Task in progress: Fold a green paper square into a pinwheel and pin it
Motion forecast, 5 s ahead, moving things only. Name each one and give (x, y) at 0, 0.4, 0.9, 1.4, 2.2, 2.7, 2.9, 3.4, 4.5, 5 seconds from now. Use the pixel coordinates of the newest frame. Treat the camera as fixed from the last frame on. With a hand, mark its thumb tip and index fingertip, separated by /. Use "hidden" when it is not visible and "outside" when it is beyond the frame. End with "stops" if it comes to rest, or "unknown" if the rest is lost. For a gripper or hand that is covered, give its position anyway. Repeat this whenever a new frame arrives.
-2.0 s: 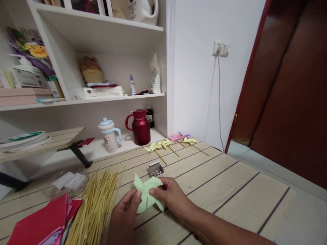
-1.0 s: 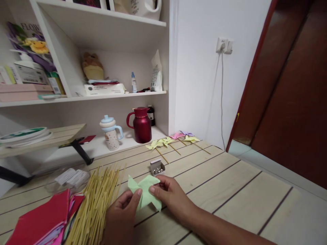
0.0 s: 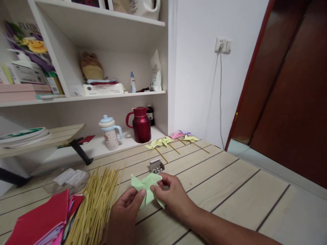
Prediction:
green paper pinwheel: (147, 189) (146, 189) (135, 189) (133, 186) (128, 186) (125, 186) (127, 187) (127, 186) (130, 187) (130, 187)
metal thumbtack: (197, 232) (197, 232) (197, 232) (197, 232) (197, 232) (197, 232) (197, 232) (197, 232) (197, 232) (171, 224)
left hand: (147, 189)/(145, 187) (149, 191)/(146, 191) (138, 188)/(136, 188) (135, 189)/(131, 183) unknown
right hand: (153, 188)/(157, 190) (152, 191)/(157, 193) (156, 174)/(155, 178) (200, 212)/(195, 211) (164, 217)/(162, 222) (151, 229)/(151, 225) (150, 227)/(149, 222) (150, 213)/(147, 216) (156, 214)/(146, 215) (155, 219)/(150, 221)

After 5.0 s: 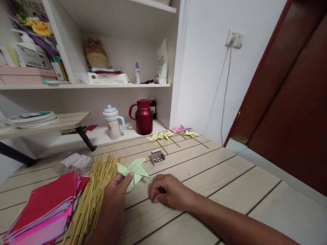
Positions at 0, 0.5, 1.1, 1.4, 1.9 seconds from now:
metal thumbtack: (150, 200) (149, 199) (139, 176) (141, 174) (143, 175)
right hand: (154, 200)/(150, 202) (156, 199)/(150, 203) (141, 174)/(141, 174) (143, 174)/(143, 173) (146, 175)/(145, 177)

